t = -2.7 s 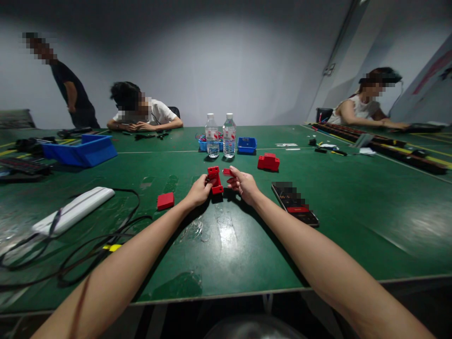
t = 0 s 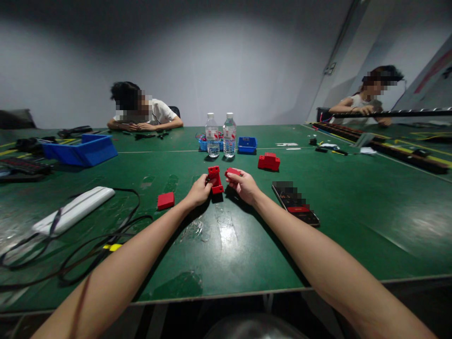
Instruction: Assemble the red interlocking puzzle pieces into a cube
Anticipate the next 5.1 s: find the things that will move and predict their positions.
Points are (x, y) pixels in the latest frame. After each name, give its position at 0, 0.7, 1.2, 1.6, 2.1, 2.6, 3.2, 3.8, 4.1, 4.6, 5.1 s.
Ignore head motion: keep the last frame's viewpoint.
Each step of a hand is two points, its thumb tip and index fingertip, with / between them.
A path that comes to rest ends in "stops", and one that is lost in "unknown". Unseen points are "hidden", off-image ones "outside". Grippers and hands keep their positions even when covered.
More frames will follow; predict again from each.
small flat red puzzle piece: (232, 173) (229, 172) (236, 170) (237, 171) (229, 175) (225, 177) stops
right hand: (227, 173)/(230, 170) (231, 167)/(226, 173) (246, 162)/(232, 175) (247, 162)/(232, 173) (225, 174)/(228, 172) (224, 181)/(224, 170) (220, 187)/(217, 173) (220, 188)/(219, 175) (221, 186)/(219, 174) (220, 185)/(221, 169) (221, 184)/(223, 168)

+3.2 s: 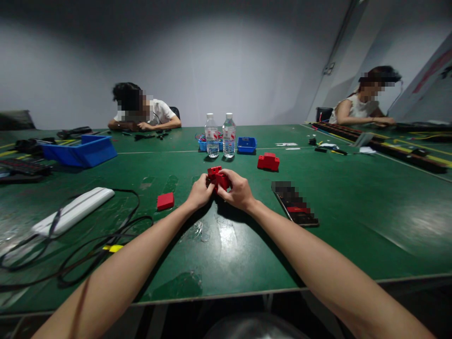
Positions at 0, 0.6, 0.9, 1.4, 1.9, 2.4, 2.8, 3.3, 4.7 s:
right hand: (219, 187)/(217, 173) (219, 188)/(219, 175) (220, 187)/(218, 174) (220, 186)/(220, 169) (221, 185)/(222, 169) (221, 184)/(223, 170) (221, 184)/(224, 171) (221, 184)/(224, 173) (221, 175)/(224, 188)

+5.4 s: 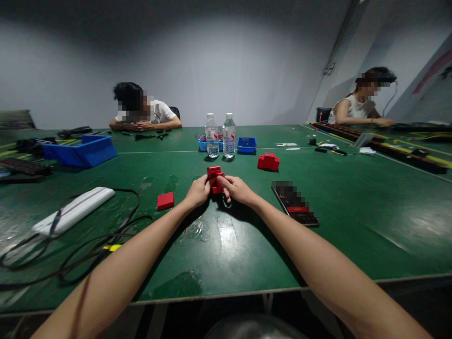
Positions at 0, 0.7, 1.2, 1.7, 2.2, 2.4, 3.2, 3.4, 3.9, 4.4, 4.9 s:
small flat red puzzle piece: (165, 201) (165, 201) (165, 201) (165, 201) (165, 201) (165, 201) (185, 193) (190, 191) (202, 186) (208, 186) (219, 184)
left hand: (212, 180)/(215, 182) (212, 182)/(216, 184) (215, 180)/(220, 182) (220, 177)/(220, 188) (221, 177)/(220, 188) (214, 177)/(211, 188) (208, 192)/(204, 188) (213, 195)/(213, 185) (208, 192)/(198, 188) (217, 197)/(220, 176) (221, 202)/(219, 173)
right hand: (219, 178)/(220, 189) (217, 182)/(220, 175) (217, 184)/(217, 173) (215, 186)/(216, 175) (216, 186)/(215, 176) (214, 189)/(216, 174) (217, 182)/(218, 176) (219, 180)/(218, 177) (218, 182)/(215, 181) (216, 183)/(214, 187) (224, 174)/(216, 184)

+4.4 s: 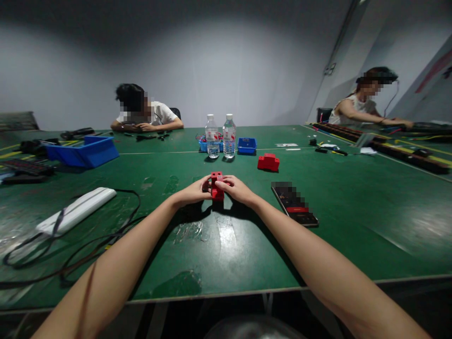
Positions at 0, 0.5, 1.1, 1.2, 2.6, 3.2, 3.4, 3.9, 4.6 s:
small flat red puzzle piece: (208, 186) (219, 185) (230, 183) (231, 182) (232, 178) (234, 174) (230, 171) (235, 172) (234, 173)
right hand: (216, 183)/(214, 187) (224, 174)/(216, 184) (225, 189)/(228, 186) (226, 188)/(228, 183) (235, 166)/(231, 174) (227, 176)/(231, 170) (231, 168)/(229, 172) (240, 164)/(228, 175) (240, 164)/(230, 174)

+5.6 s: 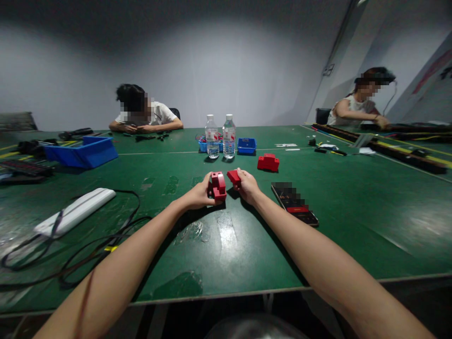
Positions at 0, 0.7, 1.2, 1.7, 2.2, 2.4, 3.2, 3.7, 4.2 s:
small flat red puzzle piece: (234, 177) (234, 173) (234, 173) (240, 177) (235, 171) (235, 171) (238, 170) (236, 171) (223, 177)
right hand: (235, 166)/(235, 173) (227, 178)/(233, 169) (230, 180)/(235, 169) (245, 177)/(241, 168) (232, 173)/(238, 168) (227, 176)/(235, 167) (234, 166)/(234, 173) (229, 169)/(232, 171) (216, 185)/(221, 170)

